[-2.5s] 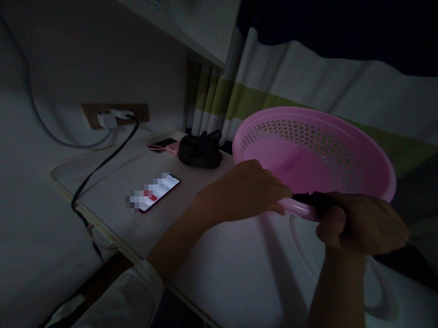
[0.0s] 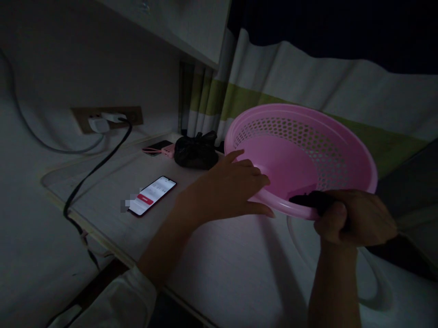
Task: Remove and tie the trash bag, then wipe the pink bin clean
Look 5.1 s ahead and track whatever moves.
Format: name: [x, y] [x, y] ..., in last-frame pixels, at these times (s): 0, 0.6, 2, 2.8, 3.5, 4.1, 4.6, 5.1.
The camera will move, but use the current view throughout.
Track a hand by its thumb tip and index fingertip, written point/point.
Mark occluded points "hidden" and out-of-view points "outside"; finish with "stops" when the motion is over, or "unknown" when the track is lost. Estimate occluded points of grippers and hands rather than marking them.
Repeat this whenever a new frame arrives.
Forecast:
pink plastic bin: [297, 161] [299, 161] [295, 159] [299, 161] [301, 160] [298, 158] [288, 153] [292, 154]
black wiping cloth: [315, 200] [313, 198] [305, 198] [314, 199] [314, 197] [305, 194] [305, 192] [295, 196]
left hand: [274, 215]/[271, 188] [264, 197]/[265, 189] [276, 215]/[274, 196] [262, 202]/[266, 186] [252, 184]/[257, 179] [277, 201]/[274, 190] [265, 187]/[269, 181] [266, 192]/[268, 183]
right hand: [330, 203]/[319, 196] [323, 200]/[316, 195] [315, 199]/[309, 195] [324, 201]/[315, 196] [326, 201]/[317, 195] [312, 200]/[308, 187] [302, 203]/[299, 177] [292, 204]/[285, 178]

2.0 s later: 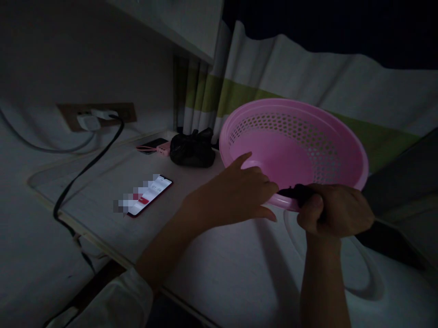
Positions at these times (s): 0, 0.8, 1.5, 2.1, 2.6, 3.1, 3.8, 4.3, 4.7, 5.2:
pink plastic bin: [291, 155] [295, 157] [298, 156] [294, 154] [284, 149] [288, 150] [278, 148] [289, 155] [286, 154] [284, 154]
black wiping cloth: [301, 194] [310, 195] [310, 194] [302, 190] [301, 188] [291, 192] [291, 198] [311, 211] [295, 211] [316, 205]
left hand: [273, 212]/[270, 193] [258, 199]/[262, 183] [248, 181]/[253, 176] [273, 198]/[271, 187] [261, 184]/[266, 178] [263, 189]/[264, 180] [262, 198]/[265, 189] [244, 185]/[250, 183] [246, 186]/[250, 185] [247, 187]/[249, 185]
right hand: [311, 195]/[305, 191] [320, 197]/[311, 192] [322, 197]/[313, 191] [308, 196]/[304, 183] [298, 199]/[296, 174] [288, 200]/[282, 175] [292, 205]/[278, 184] [302, 220]/[296, 198] [289, 219]/[278, 198] [321, 205]/[307, 182]

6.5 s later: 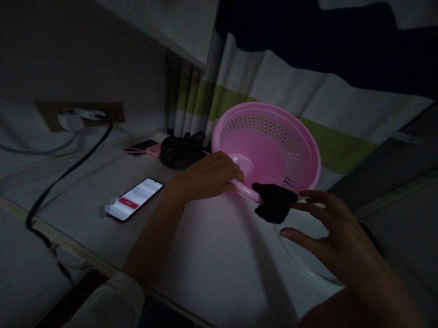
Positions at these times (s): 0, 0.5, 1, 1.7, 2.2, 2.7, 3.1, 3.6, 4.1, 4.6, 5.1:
pink plastic bin: [266, 153] [266, 153] [268, 156] [283, 160] [284, 160] [288, 162] [286, 165] [285, 164] [283, 163] [288, 163] [282, 162]
black wiping cloth: [274, 201] [259, 187] [293, 190] [295, 197] [289, 197] [285, 197] [303, 196] [304, 195] [299, 194] [294, 198] [297, 194]
left hand: [240, 187]/[241, 186] [242, 189]/[242, 186] [232, 183]/[241, 181] [231, 172]/[244, 174] [251, 193]/[253, 189] [265, 208]/[270, 200] [246, 198]/[248, 186] [238, 191]/[243, 184] [250, 204]/[251, 198] [273, 215]/[271, 203] [259, 210]/[261, 189]
right hand: [285, 225]/[294, 204] [255, 188]/[258, 196] [292, 202]/[284, 201] [300, 196]/[293, 201] [295, 196]/[291, 203] [289, 195]/[288, 204] [306, 202]/[299, 208] [307, 200]/[300, 207] [302, 199]/[298, 208] [301, 198]/[294, 204] [303, 198]/[297, 206]

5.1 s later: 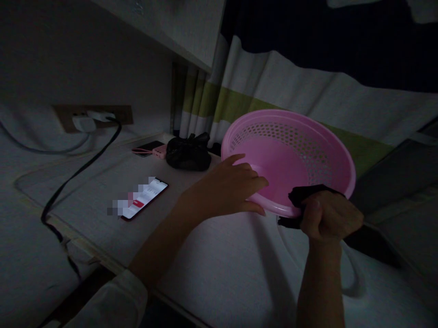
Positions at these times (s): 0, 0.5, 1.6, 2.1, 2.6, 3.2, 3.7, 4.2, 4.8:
pink plastic bin: [287, 163] [294, 167] [286, 164] [297, 166] [284, 174] [270, 185] [269, 191] stops
black wiping cloth: [302, 197] [313, 201] [310, 198] [313, 205] [317, 207] [304, 197] [293, 211] [326, 207] [273, 194]
left hand: [262, 213]/[264, 191] [252, 200]/[255, 188] [246, 199]/[253, 199] [247, 150]/[238, 129] [233, 163]/[245, 131] [235, 171]/[257, 144] [231, 177]/[254, 150] [238, 174]/[263, 153] [240, 176]/[267, 154]
right hand: [309, 201]/[302, 209] [327, 205]/[313, 210] [324, 204]/[311, 210] [334, 206]/[315, 212] [322, 193]/[318, 200] [282, 213]/[287, 198] [289, 232]/[287, 214] [342, 203]/[333, 195] [280, 200]/[271, 188]

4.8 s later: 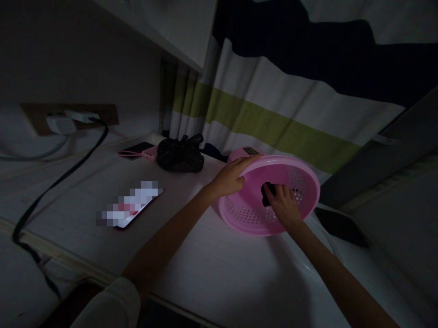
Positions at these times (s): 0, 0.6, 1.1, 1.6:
black wiping cloth: [268, 192] [256, 209] [246, 211] [238, 205]
right hand: [274, 197]/[266, 186] [262, 214]/[254, 203] [249, 217]/[245, 205] [239, 210]/[239, 199]

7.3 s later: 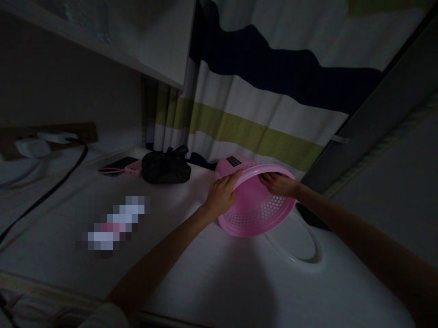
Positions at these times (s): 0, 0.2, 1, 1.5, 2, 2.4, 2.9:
black wiping cloth: [267, 177] [268, 178] [268, 191] [262, 199] [260, 200] [259, 204] [253, 208]
right hand: [270, 184]/[258, 181] [270, 184]/[260, 179] [266, 198]/[263, 194] [262, 205]/[258, 201] [262, 205]/[256, 200] [260, 206]/[255, 200] [255, 211]/[249, 204]

